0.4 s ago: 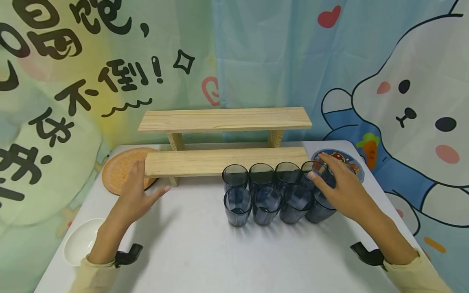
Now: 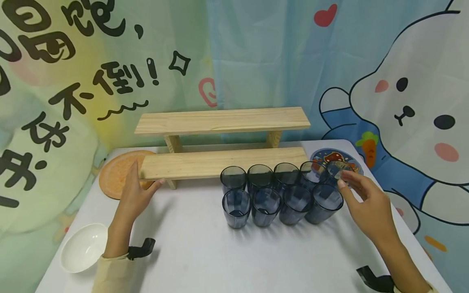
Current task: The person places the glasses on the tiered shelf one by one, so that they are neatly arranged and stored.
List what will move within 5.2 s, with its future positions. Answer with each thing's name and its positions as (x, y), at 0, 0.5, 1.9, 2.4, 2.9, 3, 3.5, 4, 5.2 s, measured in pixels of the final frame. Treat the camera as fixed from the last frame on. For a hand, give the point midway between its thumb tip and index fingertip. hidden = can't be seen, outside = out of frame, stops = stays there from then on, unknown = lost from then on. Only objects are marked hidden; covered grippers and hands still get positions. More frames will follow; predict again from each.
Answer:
blue translucent glass: (324, 203) (324, 203) (333, 197) (332, 151) (308, 110) (307, 106) (299, 100) stops
right hand: (344, 175) (335, 191) (342, 186) (340, 140) (316, 98) (314, 93) (305, 88) (304, 84) (333, 143)

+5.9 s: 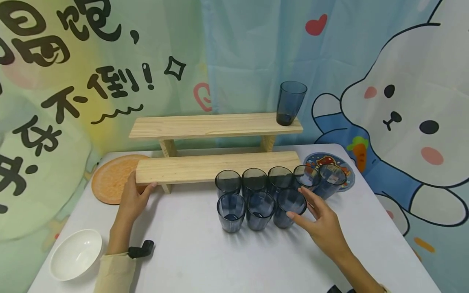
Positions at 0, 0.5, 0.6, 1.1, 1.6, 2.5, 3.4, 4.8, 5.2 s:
blue translucent glass: (289, 208) (289, 209) (289, 209) (290, 209) (296, 207) (296, 145) (265, 108) (258, 105) (258, 105)
right hand: (298, 198) (293, 200) (293, 200) (293, 200) (300, 197) (300, 134) (269, 97) stops

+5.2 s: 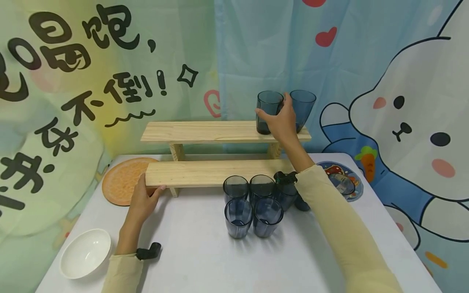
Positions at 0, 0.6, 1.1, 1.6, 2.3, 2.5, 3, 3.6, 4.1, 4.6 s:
blue translucent glass: (267, 217) (267, 217) (267, 217) (267, 217) (267, 217) (268, 218) (277, 205) (259, 144) (244, 120) (238, 114)
right hand: (277, 101) (284, 145) (276, 200) (270, 207) (270, 208) (270, 208) (280, 194) (265, 134) (248, 109) (243, 103)

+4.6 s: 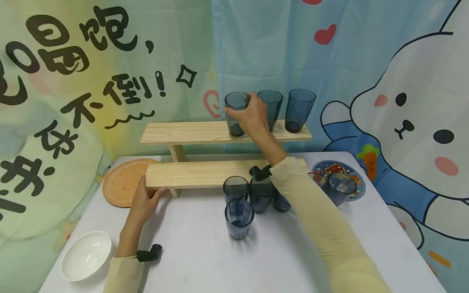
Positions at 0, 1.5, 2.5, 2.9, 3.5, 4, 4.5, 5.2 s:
blue translucent glass: (239, 219) (239, 219) (239, 219) (239, 218) (239, 218) (239, 219) (236, 205) (213, 137)
right hand: (242, 103) (246, 102) (247, 198) (243, 208) (243, 210) (243, 211) (240, 193) (218, 126)

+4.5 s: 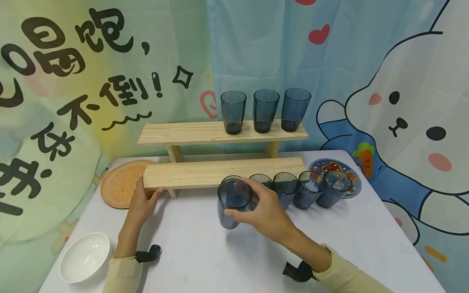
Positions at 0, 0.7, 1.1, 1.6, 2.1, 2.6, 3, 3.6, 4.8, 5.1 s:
blue translucent glass: (233, 203) (210, 137) (203, 119) (200, 117) (198, 114) stops
right hand: (237, 192) (214, 126) (208, 108) (204, 105) (203, 101) (203, 99) (202, 103) (229, 125) (342, 178) (341, 179)

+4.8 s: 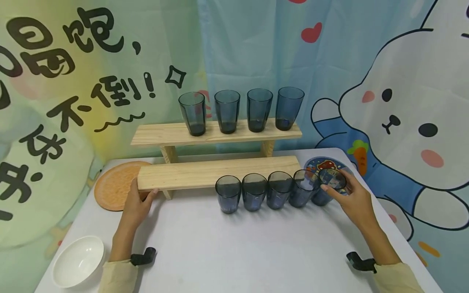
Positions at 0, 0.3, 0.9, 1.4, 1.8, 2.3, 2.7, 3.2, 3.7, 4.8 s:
blue translucent glass: (328, 186) (329, 187) (329, 186) (338, 173) (326, 144) (259, 148) (218, 146) (180, 141) (159, 126) (157, 114)
right hand: (337, 176) (336, 177) (334, 179) (345, 164) (333, 139) (265, 139) (223, 136) (184, 134) (165, 115) (163, 102)

